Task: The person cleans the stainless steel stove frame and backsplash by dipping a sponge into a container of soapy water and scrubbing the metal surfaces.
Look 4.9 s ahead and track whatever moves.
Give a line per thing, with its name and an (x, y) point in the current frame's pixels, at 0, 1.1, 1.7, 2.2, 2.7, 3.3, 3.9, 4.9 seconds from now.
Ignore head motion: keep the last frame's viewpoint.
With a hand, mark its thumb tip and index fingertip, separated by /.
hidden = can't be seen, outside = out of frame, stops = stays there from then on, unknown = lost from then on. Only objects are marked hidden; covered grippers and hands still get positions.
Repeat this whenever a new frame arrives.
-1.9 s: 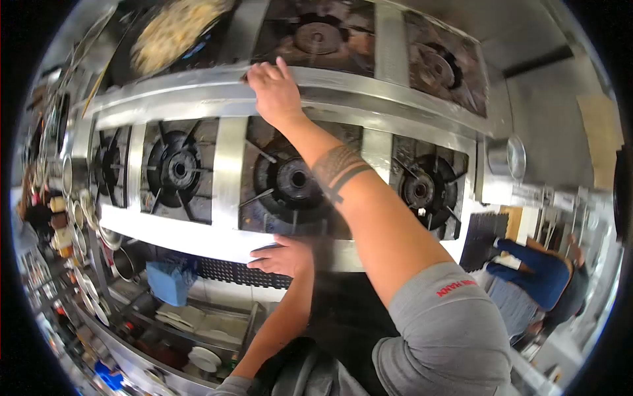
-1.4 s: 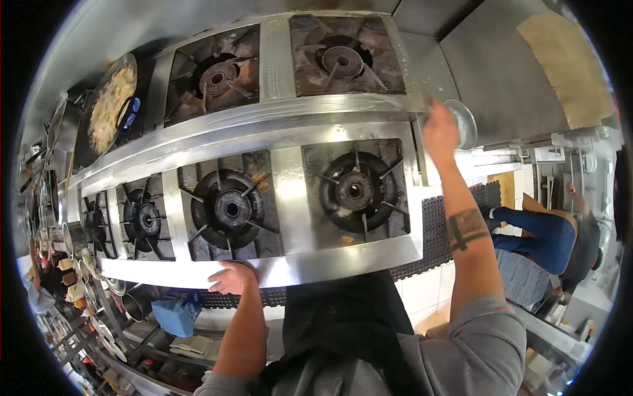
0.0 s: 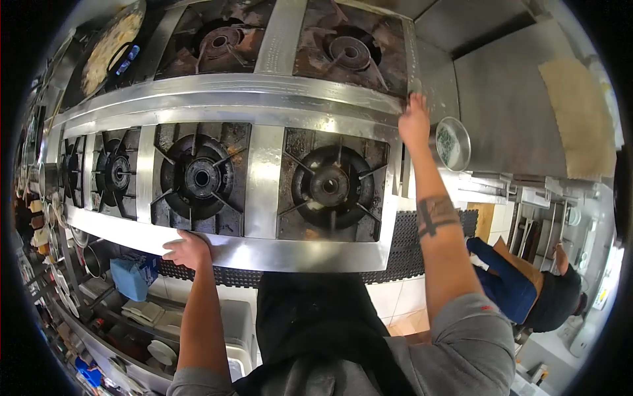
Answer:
dark steel wool scrubber: (409, 100) (409, 32) (405, 25) (405, 25) (408, 47) (420, 22) outside outside
left hand: (179, 229)/(164, 248) (209, 239)/(198, 255) (209, 238)/(202, 252) (209, 239)/(198, 254) (208, 240)/(196, 254) stops
right hand: (410, 110)/(414, 93) (410, 47)/(408, 32) (407, 33)/(406, 24) (407, 29)/(402, 21) (412, 61)/(407, 43) (424, 25)/(422, 18) outside outside

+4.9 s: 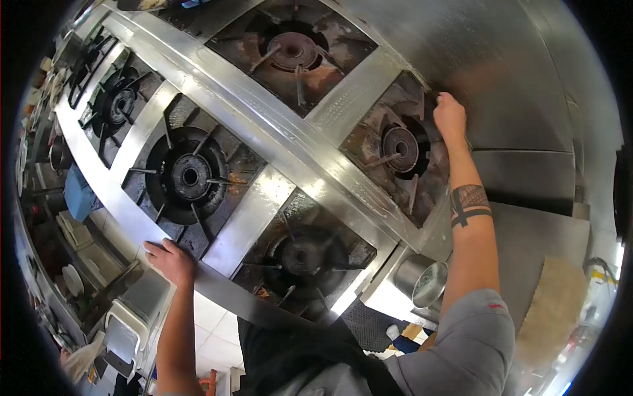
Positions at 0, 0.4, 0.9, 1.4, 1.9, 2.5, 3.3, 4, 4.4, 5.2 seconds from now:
dark steel wool scrubber: (437, 96) (439, 84) (388, 51) outside outside outside (206, 26) (188, 35) (249, 89) (334, 157)
left hand: (164, 240)/(144, 243) (165, 241)/(144, 243) (166, 243)/(145, 244) (165, 245)/(139, 241) (105, 184)/(94, 189) (104, 183)/(92, 187) (105, 182)/(94, 188) (106, 182)/(94, 188) (104, 181)/(93, 190) (109, 183)/(105, 186)
right hand: (440, 100)/(441, 95) (437, 80)/(441, 77) (384, 50)/(390, 48) outside outside outside (205, 37)/(214, 30) (187, 51)/(191, 38) (239, 107)/(243, 88) (323, 182)/(326, 162)

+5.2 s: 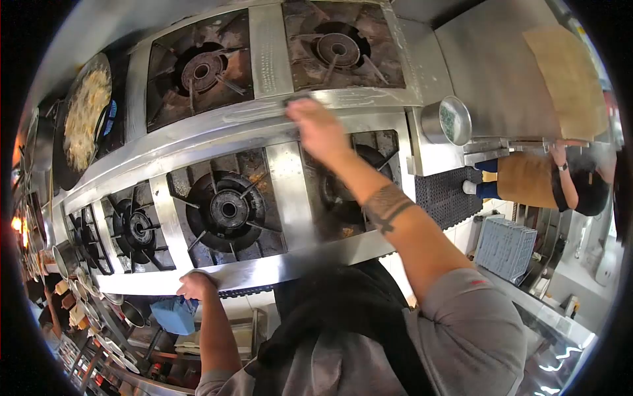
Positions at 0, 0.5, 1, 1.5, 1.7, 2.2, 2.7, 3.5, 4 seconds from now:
dark steel wool scrubber: (296, 102) (443, 119) hidden hidden hidden hidden hidden hidden hidden
green soapy sponge: (448, 122) (448, 122) hidden hidden hidden (442, 127) (442, 118) (479, 103) hidden
left hand: (184, 279)/(184, 284) (196, 278)/(195, 288) (358, 292)/(345, 285) (339, 324)/(335, 323) (354, 309)/(347, 308) (349, 310)/(344, 309) (352, 304)/(345, 304) (174, 263)/(172, 260) (151, 244)/(150, 242)
right hand: (305, 122)/(294, 110) (447, 127)/(447, 114) (434, 119)/(434, 114) (443, 117)/(444, 106) (444, 124)/(444, 112) (431, 115)/(423, 115) (436, 104)/(432, 99) (492, 95)/(485, 90) unknown

